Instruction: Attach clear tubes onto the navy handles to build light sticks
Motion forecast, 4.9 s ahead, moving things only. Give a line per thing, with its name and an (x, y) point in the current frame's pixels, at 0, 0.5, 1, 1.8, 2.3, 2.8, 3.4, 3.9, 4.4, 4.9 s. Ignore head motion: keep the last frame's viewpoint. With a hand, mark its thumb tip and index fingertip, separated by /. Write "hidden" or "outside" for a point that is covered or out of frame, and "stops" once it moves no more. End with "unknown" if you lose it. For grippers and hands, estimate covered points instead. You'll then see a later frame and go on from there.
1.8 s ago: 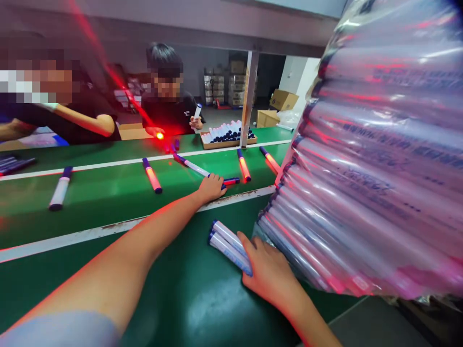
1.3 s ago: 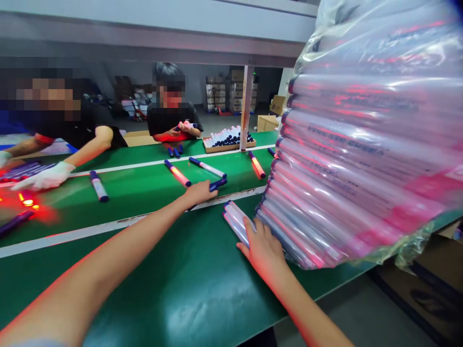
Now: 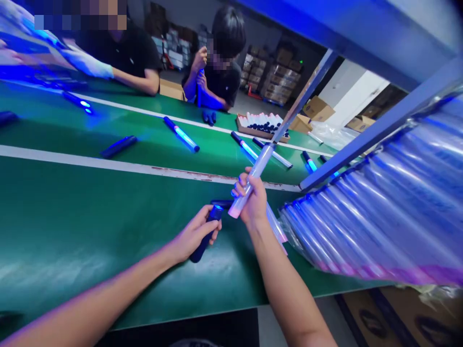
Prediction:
navy handle: (205, 234) (217, 241) (221, 230) (217, 228) hidden hidden (187, 234) (180, 226) stops
navy handle: (119, 147) (119, 147) (119, 147) (119, 147) (119, 147) (205, 160) (252, 168) (216, 207) (228, 211) (228, 211)
navy handle: hidden hidden (95, 146) (95, 146) (95, 146) (95, 146) (95, 146) (95, 146) (209, 157) (222, 225)
clear tube with navy cap: (251, 180) (257, 187) (258, 186) (258, 180) (255, 185) (216, 175) (157, 158) (131, 156) (136, 162) (150, 169)
left hand: (221, 218)/(222, 212) (228, 230)/(228, 237) (228, 232)/(229, 222) (223, 229)/(224, 215) (232, 227)/(239, 217) (216, 224)/(219, 223) (185, 184)/(195, 184) (173, 180)/(179, 183) (174, 183)/(179, 187) (178, 181)/(182, 187)
right hand: (249, 176)/(250, 171) (258, 177)/(256, 176) (256, 177)/(255, 179) (260, 167)/(260, 165) (255, 158)/(257, 153) unknown

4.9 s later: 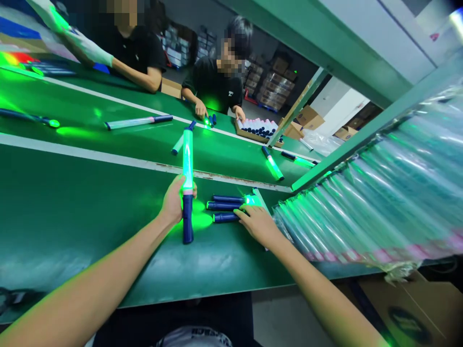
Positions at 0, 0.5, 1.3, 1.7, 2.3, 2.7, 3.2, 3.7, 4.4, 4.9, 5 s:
navy handle: (188, 220) (218, 233) hidden hidden (229, 126) stops
navy handle: (226, 218) (241, 215) stops
navy handle: (29, 118) (29, 118) (29, 118) (29, 118) (175, 125) (217, 143) (253, 191) (244, 186) (235, 199) hidden hidden
clear tube with navy cap: (188, 161) (267, 181) (266, 183) (216, 144) (237, 133) stops
clear tube with navy cap: hidden hidden hidden (265, 217) (265, 207) (287, 178) (278, 158) (275, 157) (277, 161) (312, 197) (314, 196)
left hand: (189, 177)/(190, 182) (229, 212)/(230, 199) (231, 219)/(233, 215) (202, 158)/(198, 154) (181, 132)/(178, 128) (203, 146)/(201, 145) (235, 196)/(235, 192) (235, 201)/(237, 191) (237, 212)/(236, 199) (280, 229)/(277, 221) (282, 230)/(277, 223)
right hand: (242, 221)/(235, 214) (297, 126)/(267, 115) (290, 153)/(285, 129) (260, 226)/(257, 219) (268, 228)/(262, 220) (282, 173)/(278, 169) (277, 148)/(273, 150) (272, 149)/(269, 150) (292, 141)/(283, 141) (387, 174)/(333, 165) (389, 178)/(334, 166)

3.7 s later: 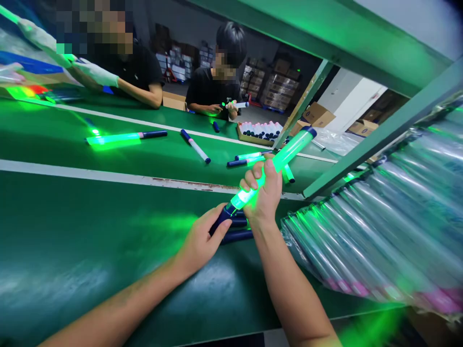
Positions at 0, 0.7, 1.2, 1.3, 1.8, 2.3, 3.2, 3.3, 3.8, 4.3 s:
navy handle: (238, 216) (238, 216) (238, 216) (238, 216) (238, 216) (238, 216) (221, 209) (220, 222) (212, 233) (207, 249)
navy handle: (220, 223) (195, 252) hidden hidden hidden hidden (220, 173) stops
clear tube with navy cap: (273, 169) (274, 175) (324, 240) (326, 240) (326, 285) (230, 153) (248, 165) (248, 165) hidden hidden
clear tube with navy cap: (266, 239) (266, 239) (266, 239) (266, 239) (266, 239) (264, 242) (309, 181) (295, 164) (252, 172) (250, 176)
left hand: (230, 221)/(234, 208) (234, 234)/(234, 216) (284, 266)/(281, 251) (287, 268)/(281, 253) (275, 286)/(273, 267) (223, 161)/(220, 156) (226, 198)/(229, 203) (226, 219)/(228, 219) (218, 229)/(225, 227) (216, 233)/(223, 244)
right hand: (269, 158)/(267, 158) (290, 149)/(280, 148) outside/(354, 191) outside/(357, 195) unknown

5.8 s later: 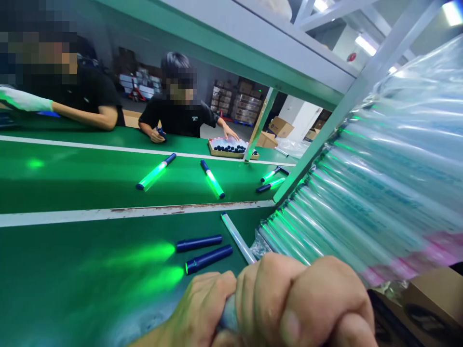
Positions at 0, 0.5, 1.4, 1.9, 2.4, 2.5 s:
navy handle: hidden hidden (205, 340) (213, 309) (208, 322) outside
clear tube with navy cap: (225, 285) (235, 291) (256, 242) (246, 251) (249, 255) (249, 257)

